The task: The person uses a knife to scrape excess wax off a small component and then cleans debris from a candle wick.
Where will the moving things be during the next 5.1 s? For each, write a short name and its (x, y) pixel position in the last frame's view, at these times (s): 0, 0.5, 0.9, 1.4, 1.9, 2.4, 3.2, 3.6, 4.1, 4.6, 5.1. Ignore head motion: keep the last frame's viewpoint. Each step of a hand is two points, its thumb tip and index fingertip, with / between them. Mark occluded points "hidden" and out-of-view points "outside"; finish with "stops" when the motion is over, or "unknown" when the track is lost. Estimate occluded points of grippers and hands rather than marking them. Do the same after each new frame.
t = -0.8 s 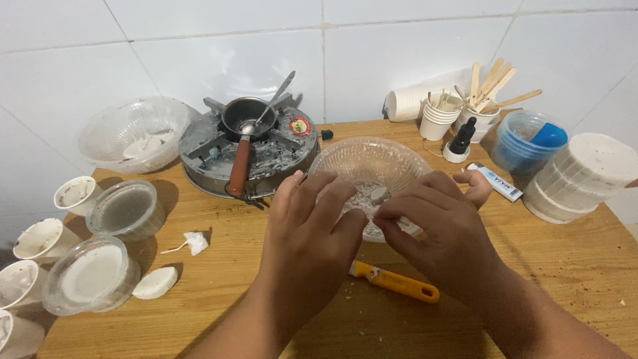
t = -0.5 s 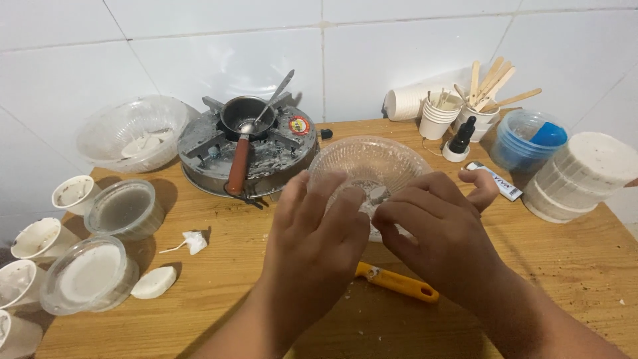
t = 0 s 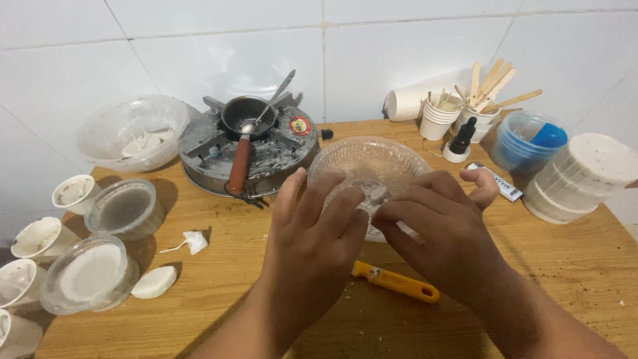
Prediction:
thin white candle wick: hidden hidden (372, 217) (373, 218) (374, 218) (372, 223) (378, 226) (380, 228) stops
left hand: (350, 209)/(355, 220) (347, 202)/(348, 224) (347, 207)/(352, 217) (354, 217)/(364, 222) (352, 212)/(356, 219) (353, 220)/(353, 231) (367, 229)/(366, 205) (367, 235)/(354, 214) (365, 230)/(343, 241) (366, 234)/(336, 246) (360, 235)/(332, 245)
right hand: (380, 208)/(383, 227) (379, 212)/(388, 227) (380, 213)/(386, 217) (386, 216)/(389, 234) (380, 218)/(384, 223) (376, 223)/(384, 227) (374, 225)/(384, 231) (373, 232)/(381, 232) (379, 231)/(385, 228) stops

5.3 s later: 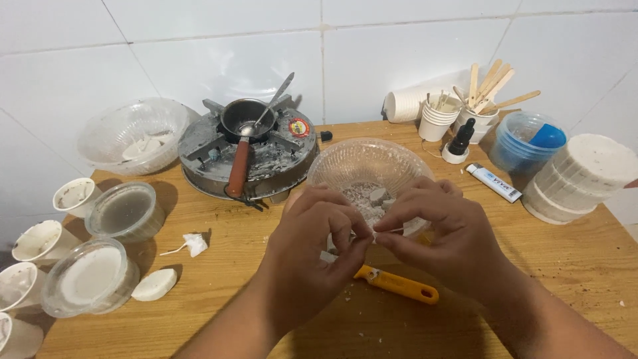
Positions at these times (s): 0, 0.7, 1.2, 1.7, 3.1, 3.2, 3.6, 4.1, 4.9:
thin white candle wick: (383, 232) (383, 233) (383, 232) (381, 232) (381, 234) (381, 234) (381, 228) (378, 219) (375, 214)
left hand: (363, 239)/(338, 251) (366, 236)/(336, 250) (365, 232)/(328, 252) (369, 236)/(331, 266) (370, 237)/(346, 258) (372, 238)/(346, 259) (368, 231)/(346, 256) (361, 228)/(336, 256) (356, 219)/(328, 248)
right hand: (375, 238)/(382, 234) (373, 238)/(381, 233) (372, 236)/(381, 235) (373, 235)/(382, 234) (374, 233)/(388, 237) (376, 234)/(387, 237) (383, 228)/(395, 232) (388, 225)/(393, 217) (394, 215)/(402, 212)

